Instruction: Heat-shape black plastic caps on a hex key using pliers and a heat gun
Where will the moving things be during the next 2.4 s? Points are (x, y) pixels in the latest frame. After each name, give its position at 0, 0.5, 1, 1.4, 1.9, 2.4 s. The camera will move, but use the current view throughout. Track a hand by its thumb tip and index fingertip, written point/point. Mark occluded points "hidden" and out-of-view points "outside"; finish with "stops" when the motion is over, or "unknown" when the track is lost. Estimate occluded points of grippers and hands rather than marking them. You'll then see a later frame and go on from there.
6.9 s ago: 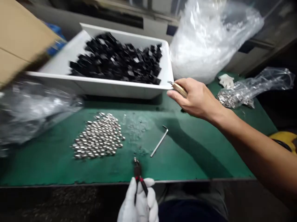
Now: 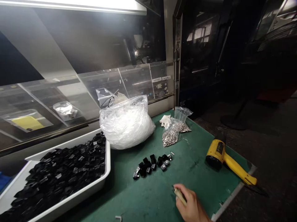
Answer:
cream-handled cutters: (180, 195) (170, 156) outside outside outside outside
right hand: (179, 197)/(174, 189) (168, 158)/(168, 155) outside outside/(169, 219) outside outside

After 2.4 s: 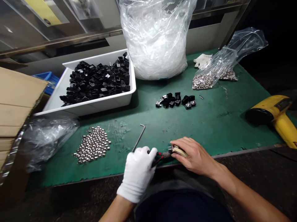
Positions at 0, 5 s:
red-and-black-handled pliers: (161, 156) (142, 144)
cream-handled cutters: (179, 151) (188, 116)
black plastic cap: (170, 150) (143, 132)
left hand: (152, 160)/(154, 155) (146, 147)/(145, 145)

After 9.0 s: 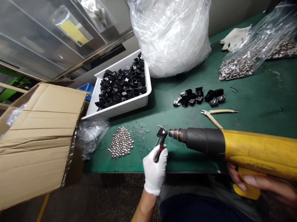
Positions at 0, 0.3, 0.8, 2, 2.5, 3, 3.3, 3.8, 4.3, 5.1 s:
red-and-black-handled pliers: (161, 147) (161, 147) (161, 147) (158, 147) (161, 146) (161, 145) (161, 146) (156, 151) stops
black plastic cap: (162, 133) (162, 133) (162, 133) (160, 133) (163, 132) (163, 132) (163, 132) (160, 139) (162, 144) (162, 144)
left hand: (164, 150)/(166, 147) (164, 151)/(166, 148) (164, 150)/(165, 147) (162, 149)/(166, 148) (165, 149)/(166, 147) (165, 149)/(166, 147) (165, 149)/(166, 147) (155, 154)/(165, 159) (153, 157)/(165, 164) (153, 156)/(165, 164)

